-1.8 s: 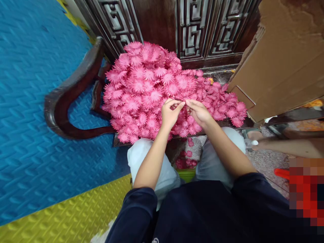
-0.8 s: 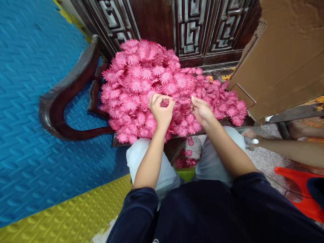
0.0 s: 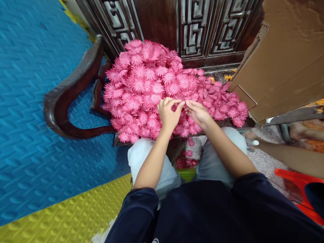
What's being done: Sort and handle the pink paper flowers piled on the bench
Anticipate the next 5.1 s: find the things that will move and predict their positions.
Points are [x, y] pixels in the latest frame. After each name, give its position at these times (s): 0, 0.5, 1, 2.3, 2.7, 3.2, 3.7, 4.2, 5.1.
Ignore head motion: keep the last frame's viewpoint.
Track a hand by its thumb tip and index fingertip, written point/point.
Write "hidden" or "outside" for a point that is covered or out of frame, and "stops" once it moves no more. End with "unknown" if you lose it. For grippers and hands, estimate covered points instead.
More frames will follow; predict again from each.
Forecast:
small stack of pink paper flowers: [185, 103] [188, 103] [194, 97] [195, 99] [191, 101] [187, 102] [197, 99] [187, 102] [187, 103]
left hand: [184, 102]/[182, 103] [174, 100]/[177, 102] [173, 98]/[169, 96] [152, 92]/[154, 96] [167, 95]/[165, 96] [187, 103]/[186, 105] [163, 94]/[164, 99] [184, 100]/[182, 101] [183, 103]/[185, 102]
right hand: [186, 102]/[186, 102] [189, 100]/[190, 103] [196, 95]/[195, 96] [196, 95]/[197, 97] [192, 99]/[192, 100] [188, 102]/[187, 101] [196, 94]/[197, 99] [188, 101]/[188, 101] [188, 101]/[188, 103]

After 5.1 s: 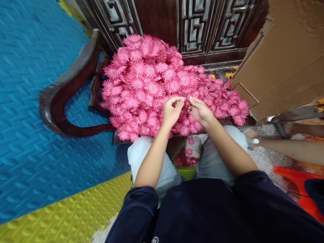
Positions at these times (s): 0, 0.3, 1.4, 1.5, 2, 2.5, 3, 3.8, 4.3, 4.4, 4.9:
small stack of pink paper flowers: [188, 101] [189, 101] [189, 101] [190, 101] [196, 96] [188, 100] [195, 97] [187, 102] [190, 101] [191, 100] [195, 97]
left hand: [183, 100]/[186, 100] [182, 103]/[183, 104] [188, 101]/[186, 103] [188, 100]/[186, 103] [158, 95]/[152, 87] [186, 101]/[184, 102] [157, 91]/[156, 91] [185, 102]/[185, 104] [183, 102]/[184, 104] [181, 101]/[183, 103] [166, 92]/[160, 88]
right hand: [188, 99]/[189, 100] [190, 98]/[189, 100] [189, 97]/[192, 101] [189, 97]/[192, 101] [197, 92]/[197, 95] [188, 100]/[187, 100] [194, 94]/[195, 97] [186, 101]/[187, 101] [189, 97]/[191, 100] [190, 96]/[193, 99] [196, 93]/[196, 95]

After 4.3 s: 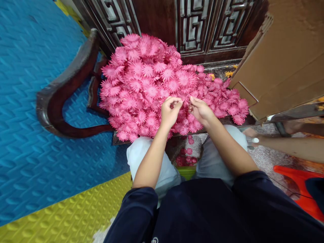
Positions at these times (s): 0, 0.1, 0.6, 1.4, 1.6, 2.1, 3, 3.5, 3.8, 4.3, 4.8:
small stack of pink paper flowers: [189, 101] [190, 100] [194, 96] [186, 102] [191, 99] [199, 95] [185, 102] [185, 100] [182, 101] [183, 102] [195, 96]
left hand: [182, 102]/[183, 104] [180, 101]/[182, 103] [164, 92]/[158, 88] [183, 102]/[183, 104] [181, 102]/[181, 102] [159, 91]/[154, 88] [182, 102]/[182, 105] [163, 90]/[161, 97] [181, 101]/[179, 104] [181, 100]/[179, 104] [156, 93]/[151, 87]
right hand: [188, 97]/[190, 100] [189, 96]/[192, 99] [195, 92]/[195, 95] [186, 101]/[186, 102] [190, 96]/[193, 99] [200, 88]/[199, 95] [186, 100]/[185, 102] [187, 99]/[186, 98] [183, 102]/[183, 99] [186, 99]/[187, 101] [196, 92]/[197, 95]

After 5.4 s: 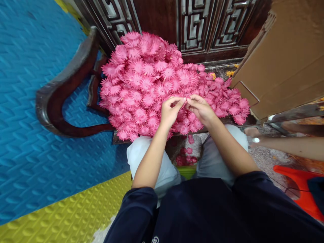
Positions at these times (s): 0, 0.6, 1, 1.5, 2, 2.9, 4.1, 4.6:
small stack of pink paper flowers: [186, 101] [187, 101] [185, 103] [189, 101] [206, 92] [182, 101] [190, 99] [187, 102]
left hand: [186, 99]/[186, 101] [187, 99]/[187, 102] [187, 103]/[185, 105] [173, 97]/[176, 98] [141, 92]/[146, 94] [183, 100]/[183, 102] [139, 90]/[139, 89] [185, 101]/[183, 104]
right hand: [187, 101]/[190, 101] [187, 102]/[190, 101] [183, 105]/[187, 104] [189, 97]/[191, 98] [206, 88]/[202, 92] [183, 102]/[185, 101] [190, 97]/[190, 99] [186, 102]/[187, 102]

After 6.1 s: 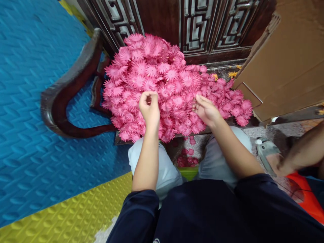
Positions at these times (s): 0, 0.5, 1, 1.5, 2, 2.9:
small stack of pink paper flowers: [195, 99] [194, 102] [194, 102] [190, 104] [186, 105] [189, 103]
left hand: [152, 92]/[154, 95] [149, 91]/[151, 94] [153, 90]/[154, 93] [155, 94]/[151, 90] [183, 103]/[183, 105] [186, 104]/[184, 104]
right hand: [196, 97]/[196, 99] [194, 99]/[197, 101] [193, 99]/[194, 101] [189, 103]/[191, 103] [188, 104]/[187, 104] [190, 101]/[190, 102]

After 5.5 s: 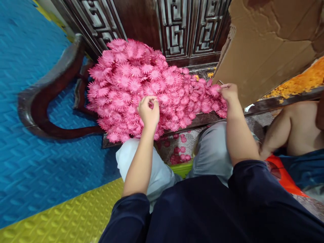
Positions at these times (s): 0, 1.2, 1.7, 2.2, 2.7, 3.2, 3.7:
small stack of pink paper flowers: [218, 89] [165, 100] stops
left hand: [155, 101]/[158, 99] [164, 100]/[162, 103] [165, 100]/[166, 100] [163, 102]/[163, 104] [164, 102]/[162, 104] [164, 95]/[160, 104] [164, 94]/[163, 100]
right hand: [216, 89]/[217, 89] [168, 95]/[170, 93] [167, 96]/[169, 94] [166, 97]/[166, 96] [167, 96]/[167, 95] [168, 95]/[167, 94] [166, 98]/[167, 94]

